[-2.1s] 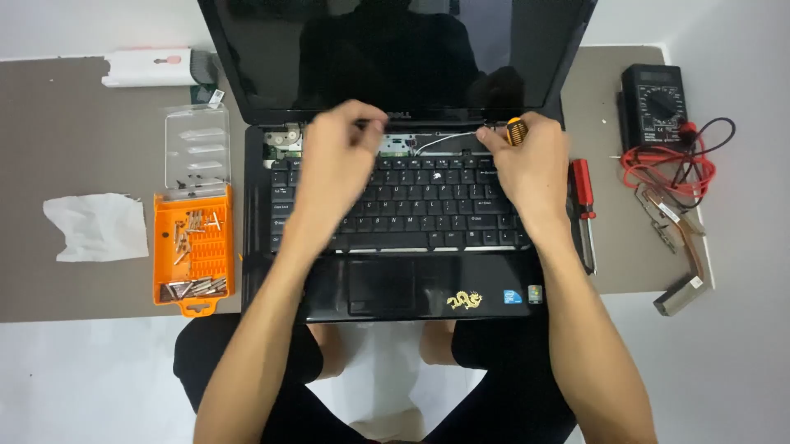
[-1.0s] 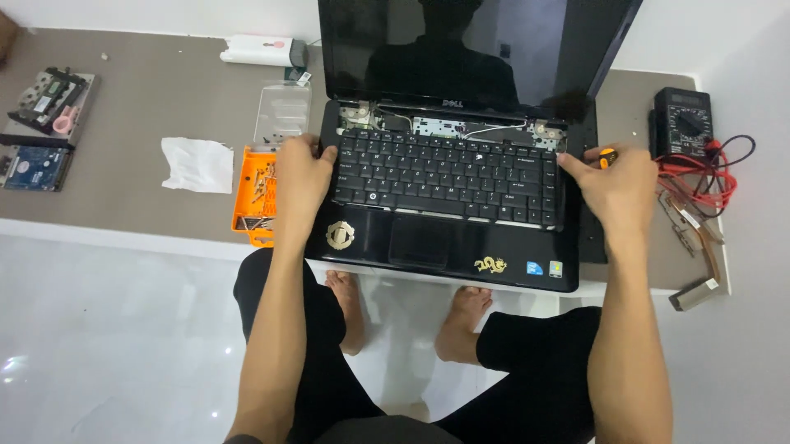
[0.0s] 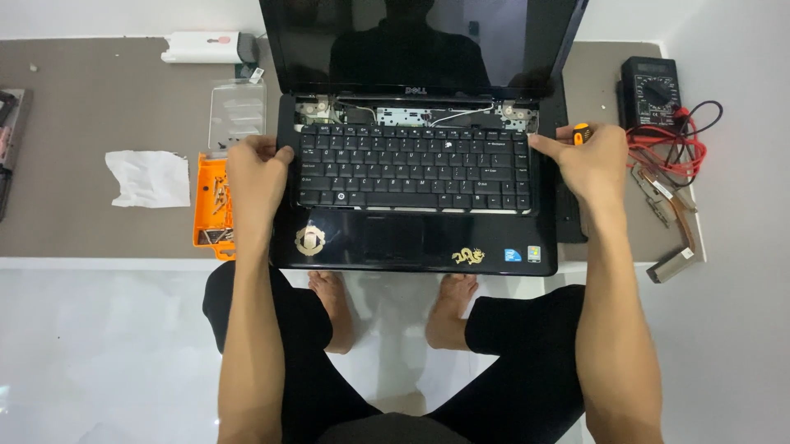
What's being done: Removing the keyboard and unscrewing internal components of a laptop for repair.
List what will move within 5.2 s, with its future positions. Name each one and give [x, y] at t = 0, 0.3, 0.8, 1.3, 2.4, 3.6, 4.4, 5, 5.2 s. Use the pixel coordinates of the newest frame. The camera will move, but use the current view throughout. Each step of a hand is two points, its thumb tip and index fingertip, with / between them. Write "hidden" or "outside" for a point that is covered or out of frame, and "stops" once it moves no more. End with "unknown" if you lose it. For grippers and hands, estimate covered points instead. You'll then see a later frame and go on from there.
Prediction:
black laptop keyboard with silver back: [413, 168] [413, 167] [412, 166] [411, 168] [395, 153] [378, 147] [397, 156] [405, 157] [407, 159]
orange and black screwdriver: [580, 134] [585, 136] [593, 132] [580, 135] [403, 205] [417, 187] [503, 173] stops
left hand: [290, 149]/[280, 144] [288, 147]/[280, 142] [285, 147]/[281, 139] [288, 146]/[284, 137] [280, 160]/[281, 138] [307, 162]/[320, 134] [307, 178]/[321, 158] [405, 199]/[415, 184] [408, 202]/[413, 191]
right hand: [535, 140]/[564, 138] [544, 141]/[561, 137] [548, 133]/[561, 134] [540, 137]/[550, 138] [385, 192]/[388, 179] [384, 171]/[390, 162] [486, 181]/[475, 157] stops

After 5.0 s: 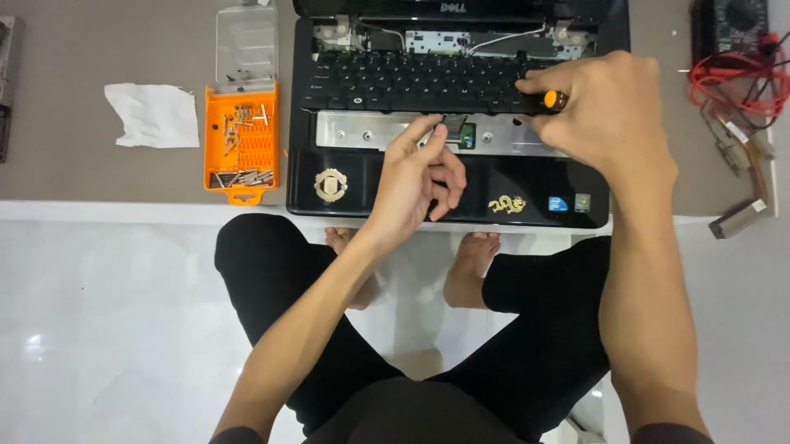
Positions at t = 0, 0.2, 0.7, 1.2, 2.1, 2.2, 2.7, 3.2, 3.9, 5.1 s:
orange and black screwdriver: [554, 100] [554, 102] [547, 108] [547, 112] [537, 119] [538, 118] [538, 114] [539, 114] [539, 114] [543, 120]
left hand: [444, 128]/[453, 115] [446, 134]/[451, 122] [440, 142]/[436, 130] [445, 132]/[426, 150] [444, 130]/[435, 136] [446, 130]/[436, 139] [442, 133]/[430, 149] [440, 132]/[432, 147] [443, 128]/[437, 132] [435, 138]/[443, 123]

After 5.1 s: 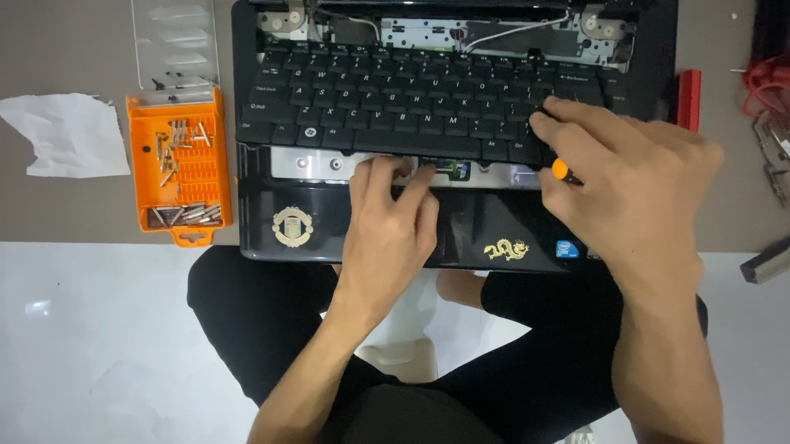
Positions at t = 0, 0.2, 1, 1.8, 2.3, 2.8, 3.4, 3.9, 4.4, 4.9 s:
black laptop keyboard with silver back: [434, 104] [435, 104] [442, 95] [429, 80] [438, 69] [535, 29] [436, 40] [163, 196] outside outside
orange and black screwdriver: [563, 170] [562, 171] [574, 180] [573, 179] [585, 174] [700, 181] [653, 120] [472, 199] [438, 230] [538, 151]
left hand: [420, 188]/[430, 168] [413, 182]/[421, 166] [427, 151]/[418, 166] [427, 158]/[429, 151] [422, 153]/[426, 142] [388, 143]/[341, 73] [324, 141]/[348, 90] [80, 171]/[87, 111] outside outside
right hand: [562, 150]/[539, 120] [574, 150]/[542, 123] [576, 145]/[558, 126] [586, 140]/[554, 115] [589, 127]/[563, 111] [608, 99]/[614, 111] [518, 154]/[541, 121] [407, 220]/[397, 225] [373, 233]/[359, 248] [465, 129]/[446, 151]

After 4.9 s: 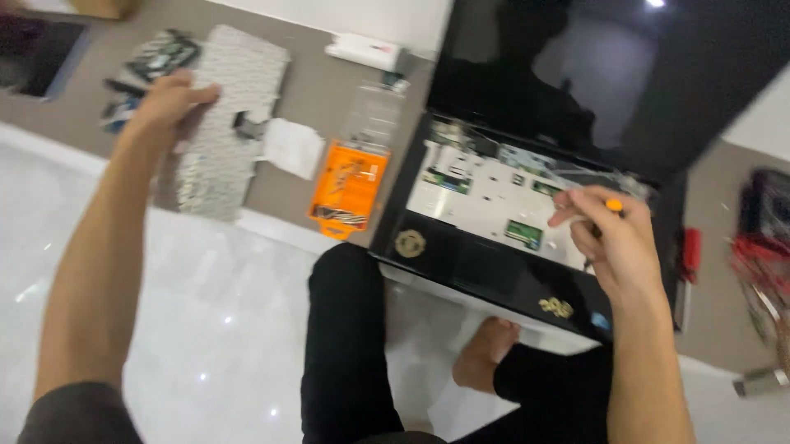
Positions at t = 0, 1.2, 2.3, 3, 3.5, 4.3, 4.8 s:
black Dell laptop: [538, 183] [538, 183] [541, 173] [540, 172] [542, 171] [548, 168] [548, 163]
black laptop keyboard with silver back: [231, 121] [269, 117] stops
orange and black screwdriver: [610, 210] [728, 215] [706, 225] [693, 227] [694, 226] [675, 199] [622, 179]
left hand: [219, 92]/[197, 94] [297, 78]/[292, 69] [439, 142]/[431, 123] [440, 141]/[435, 119] [439, 143]/[436, 124] [435, 143]/[427, 114] [435, 145]/[422, 114]
right hand: [572, 190]/[555, 202] [686, 190]/[672, 192] [658, 209]/[684, 214] [645, 213]/[681, 219] [650, 214]/[684, 215] [716, 178]/[675, 177] [640, 167]/[642, 167]

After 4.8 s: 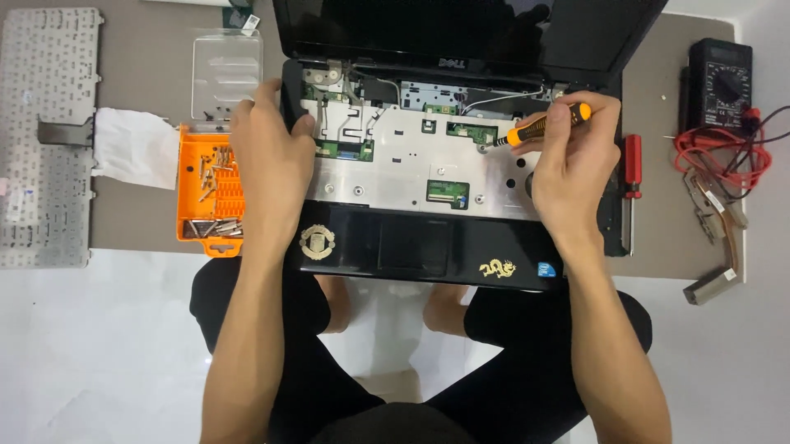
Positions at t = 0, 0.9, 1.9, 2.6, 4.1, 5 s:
orange and black screwdriver: [541, 126] [534, 123] [514, 109] [517, 125] [518, 109] [507, 112]
left hand: [305, 120]/[275, 80] [300, 117]/[280, 76] [499, 133]/[528, 104] [511, 140]/[527, 128] [519, 140]/[509, 126] [505, 143]/[502, 106]
right hand: [559, 107]/[562, 104] [542, 106]/[551, 102] [513, 109]/[512, 99] [522, 110]/[516, 103] [510, 94]/[531, 92] [524, 106]/[503, 72]

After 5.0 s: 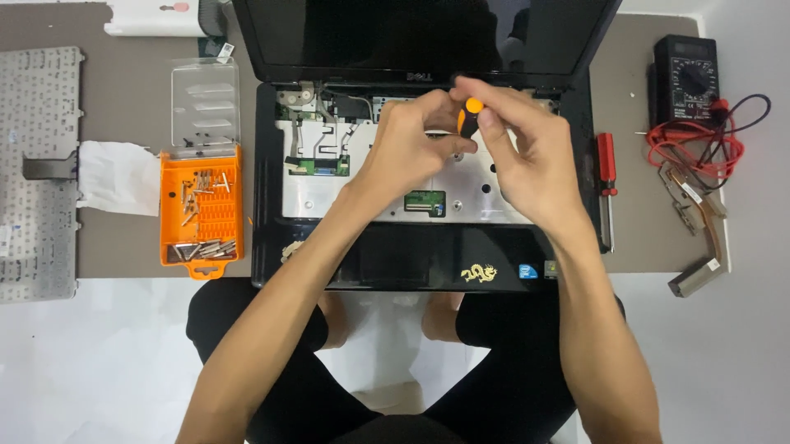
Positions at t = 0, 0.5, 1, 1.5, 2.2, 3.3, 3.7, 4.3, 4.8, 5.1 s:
orange and black screwdriver: [469, 118] [462, 96] [448, 92] [426, 81] [393, 73] [415, 87] [480, 126] [546, 119] [513, 126] [511, 125]
left hand: [474, 148]/[467, 113] [485, 128]/[469, 94] [467, 115]/[459, 84] [445, 103]/[439, 75] [408, 88]/[405, 63] [429, 105]/[424, 78] [477, 147]/[476, 124] [450, 150]/[456, 157] stops
right hand: [481, 112]/[458, 81] [714, 105]/[707, 111] [691, 145]/[671, 149] [683, 160]/[669, 151] [448, 124]/[452, 124] [463, 145]/[457, 144] [476, 130]/[467, 106] [561, 91]/[551, 107] [519, 106]/[512, 113] [514, 107]/[511, 112]

